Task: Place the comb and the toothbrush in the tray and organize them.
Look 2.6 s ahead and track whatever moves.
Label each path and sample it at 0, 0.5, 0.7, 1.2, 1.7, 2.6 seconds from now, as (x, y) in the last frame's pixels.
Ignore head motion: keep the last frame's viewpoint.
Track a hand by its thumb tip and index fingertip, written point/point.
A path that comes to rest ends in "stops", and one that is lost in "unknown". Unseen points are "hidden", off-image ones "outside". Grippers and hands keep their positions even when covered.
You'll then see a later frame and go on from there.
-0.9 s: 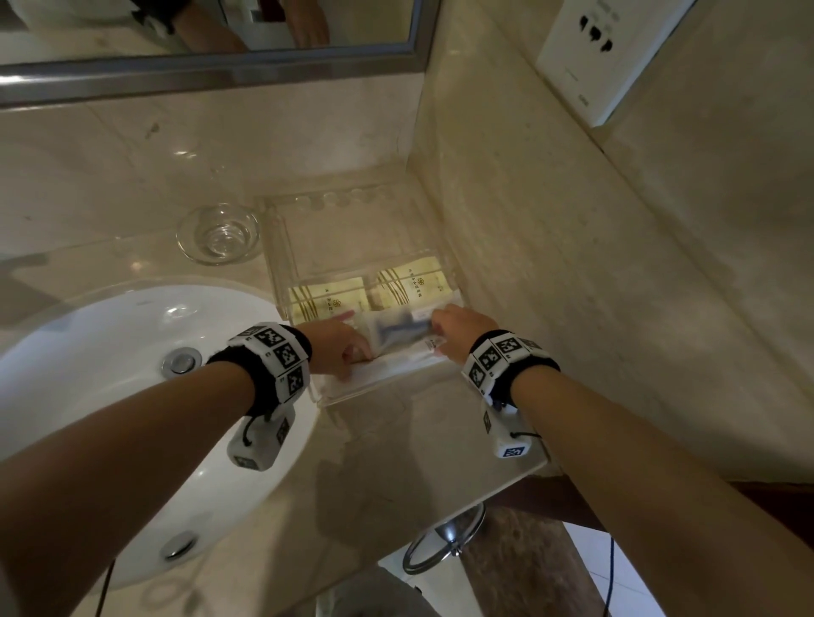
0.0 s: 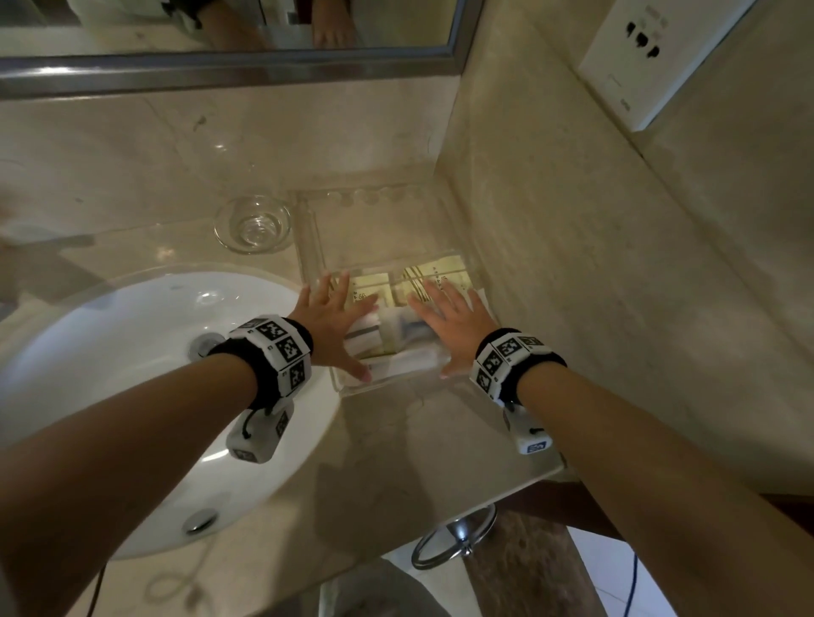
clear acrylic drawer tray with toiletries: (394, 318) (394, 308) (389, 299) (381, 264) (376, 242) (375, 229)
translucent packet with dark toiletry item: (420, 323) (413, 305) (404, 302) (403, 266) (400, 245) (397, 234)
left hand: (371, 378)/(372, 292) (363, 377)/(370, 287) (356, 365)/(363, 279) (341, 325)/(334, 263) (330, 297)/(330, 265) (337, 271)/(318, 253)
right hand: (442, 377)/(411, 294) (422, 355)/(397, 273) (431, 363)/(399, 278) (433, 303)/(413, 256) (440, 288)/(419, 266) (393, 280)/(410, 252)

